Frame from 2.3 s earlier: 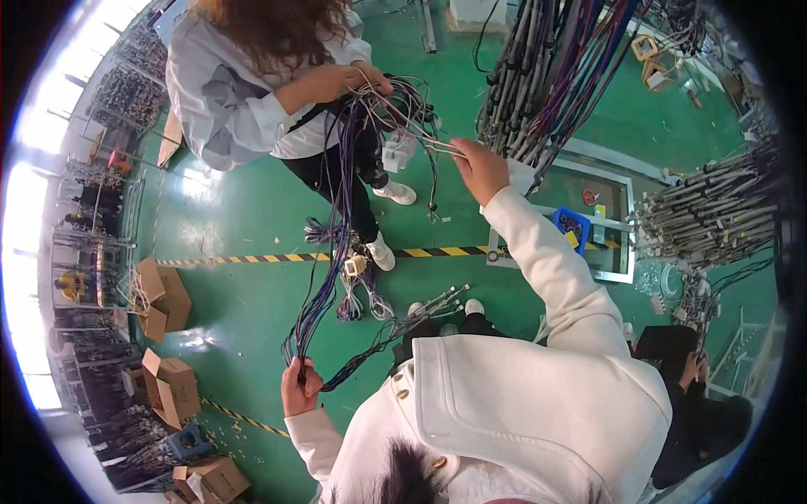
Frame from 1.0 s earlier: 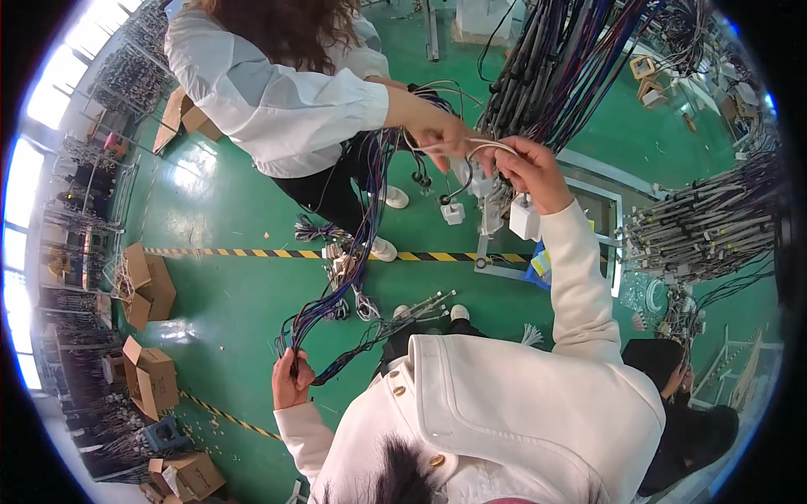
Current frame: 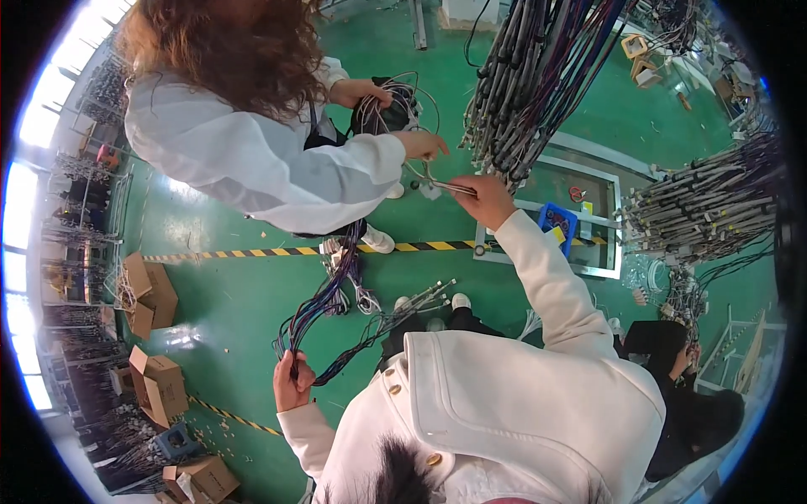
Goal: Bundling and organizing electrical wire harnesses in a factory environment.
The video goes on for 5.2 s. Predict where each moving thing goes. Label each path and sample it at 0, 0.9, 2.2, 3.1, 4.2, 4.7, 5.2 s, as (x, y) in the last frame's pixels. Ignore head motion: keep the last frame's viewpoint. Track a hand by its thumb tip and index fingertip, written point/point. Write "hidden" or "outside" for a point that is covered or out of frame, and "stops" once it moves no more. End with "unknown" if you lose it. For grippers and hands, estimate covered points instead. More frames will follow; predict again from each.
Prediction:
purple and blue wire harness bundle: (306, 316) (309, 308) (324, 302) (318, 302) (321, 307) (325, 304) (325, 298)
white cables with adapter blocks: (454, 188) (439, 169) (413, 164) (364, 173) (403, 196) hidden hidden
left hand: (284, 354)/(301, 359) (289, 348)/(305, 351) (297, 339)/(313, 341) (311, 323)/(324, 322) (325, 321)/(339, 321) (313, 327)/(331, 333) (307, 330)/(325, 335)
right hand: (455, 193)/(451, 185) (445, 177)/(436, 172) (417, 175)/(406, 168) (370, 158)/(362, 149) (403, 179)/(402, 177) (419, 212)/(414, 209) (403, 239)/(398, 238)

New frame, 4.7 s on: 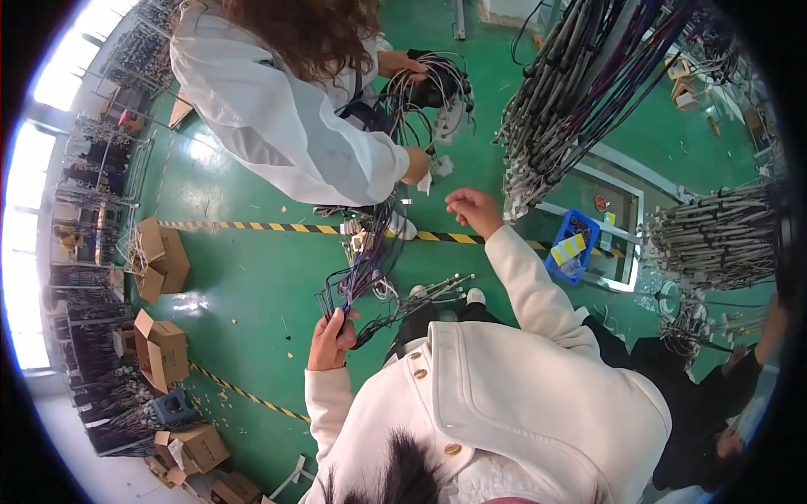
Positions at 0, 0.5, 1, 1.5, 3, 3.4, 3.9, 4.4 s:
purple and blue wire harness bundle: (351, 287) (351, 281) (352, 275) (350, 277) (355, 269) (357, 264) (358, 265) (361, 269)
right hand: (454, 204)/(450, 201) (435, 229)/(430, 228) (433, 236)/(428, 234) (435, 234)/(430, 234) (435, 238)/(430, 236) (434, 237)/(429, 236) (437, 232)/(433, 232) (438, 216)/(433, 215)

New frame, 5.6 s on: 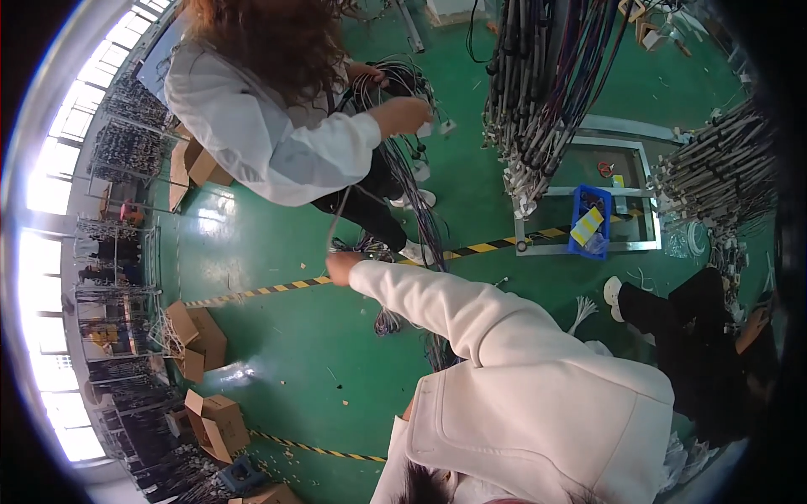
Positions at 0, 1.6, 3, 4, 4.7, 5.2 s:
purple and blue wire harness bundle: (431, 252) (432, 259) (445, 265) (428, 296) (434, 303) (457, 307)
left hand: (426, 373)/(437, 374) (415, 345)/(437, 330) (436, 245)/(451, 242) (411, 256)/(421, 247) (375, 256)/(389, 248) (372, 249)/(386, 241)
right hand: (336, 265)/(336, 263) (422, 254)/(416, 266) (442, 279)/(442, 285) (456, 328)/(458, 315) (536, 291)/(540, 282) (581, 268)/(593, 274)

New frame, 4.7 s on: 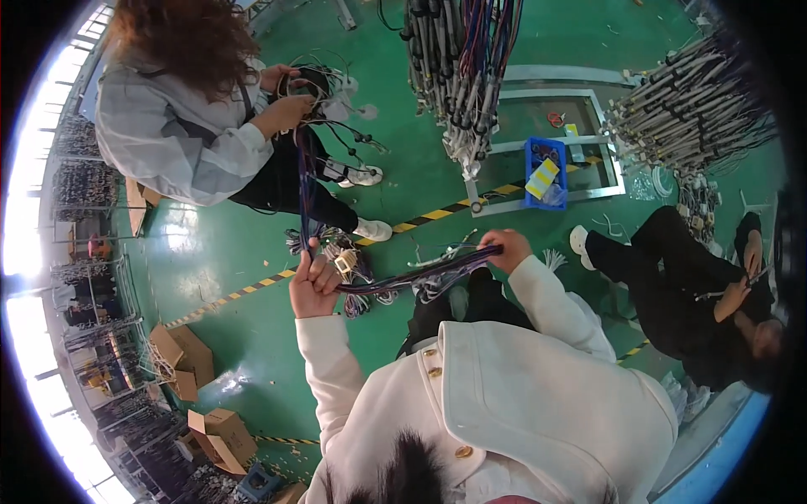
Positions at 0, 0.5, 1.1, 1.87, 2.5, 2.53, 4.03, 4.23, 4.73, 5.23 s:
purple and blue wire harness bundle: (372, 287) (391, 288) (396, 299) (396, 232) (395, 214) (396, 213) (421, 170) (398, 185) (391, 202) (387, 218)
left hand: (301, 252)/(313, 242) (294, 247)/(306, 236) (310, 243)/(322, 235) (399, 233)/(411, 230) (415, 231)/(426, 231) (414, 231)/(426, 230) (356, 182)/(373, 170) (359, 164)/(379, 157) (359, 175)/(369, 173) (365, 191)/(369, 183)
right hand: (483, 255)/(485, 246) (526, 225)/(540, 230) (563, 221)/(586, 237) (452, 220)/(440, 217) (366, 180)/(360, 187) (367, 178)/(361, 184) (421, 168)/(408, 171) (406, 198)/(401, 199) (407, 216)/(401, 215) (416, 232)/(410, 241)

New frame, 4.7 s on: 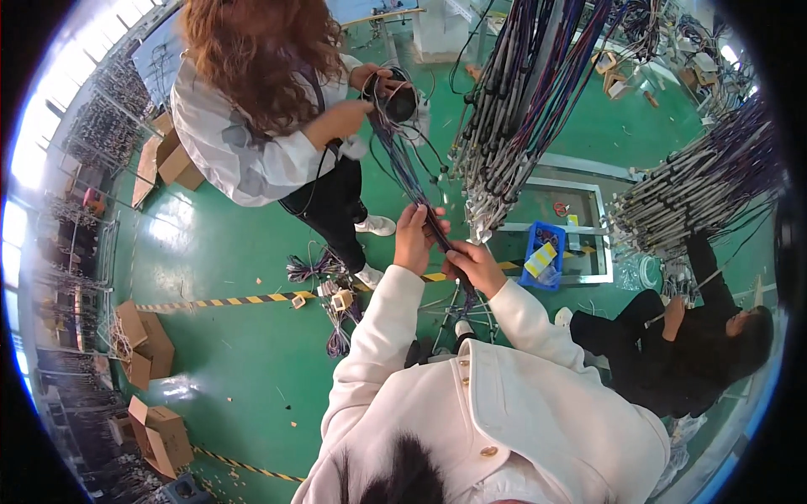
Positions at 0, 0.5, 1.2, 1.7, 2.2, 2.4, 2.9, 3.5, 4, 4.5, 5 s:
purple and blue wire harness bundle: (440, 237) (434, 250) (435, 256) (440, 250) (435, 251) stops
left hand: (421, 207)/(428, 209) (422, 221)/(426, 217) (425, 229)/(429, 219) (421, 225)/(430, 221) (420, 231)/(427, 227) (418, 231)/(424, 226) (419, 230)/(424, 225) (422, 231)/(421, 226) (415, 228)/(416, 223) (407, 227)/(410, 224) (412, 224)/(420, 218)
right hand: (451, 252)/(443, 251) (455, 267)/(446, 275) (458, 271)/(451, 280) (460, 268)/(451, 278) (457, 272)/(448, 280) (456, 273)/(446, 280) (456, 271)/(447, 279) (466, 285)/(460, 293) (479, 298)/(469, 306) (476, 297)/(469, 308) (470, 289)/(462, 302)

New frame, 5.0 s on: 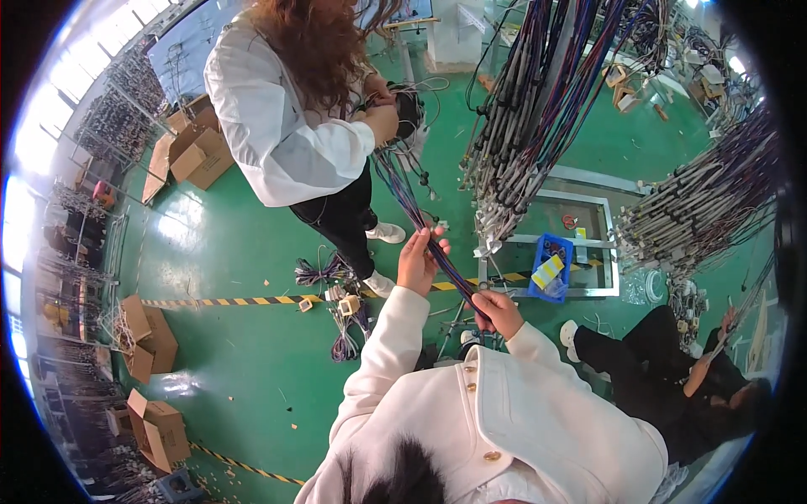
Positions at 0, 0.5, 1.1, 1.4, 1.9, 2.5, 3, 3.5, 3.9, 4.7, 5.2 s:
purple and blue wire harness bundle: (441, 260) (444, 260) (433, 264) (432, 265) (443, 257) (436, 263) (437, 267) (433, 272) stops
left hand: (422, 231)/(430, 225) (434, 242)/(444, 235) (422, 235)/(433, 232) (417, 234)/(429, 231) (440, 239)/(449, 231) (426, 234)/(436, 223) (428, 241)/(436, 232) (423, 247)/(429, 236) (419, 252)/(428, 243) stops
right hand: (477, 297)/(468, 310) (470, 288)/(464, 301) (462, 295)/(450, 305) (462, 300)/(452, 309) (465, 284)/(455, 294) (459, 298)/(455, 308) (459, 310)/(466, 311) (463, 314)/(468, 314) (468, 321)/(479, 318) (463, 319)/(474, 318) (461, 307)/(464, 314)

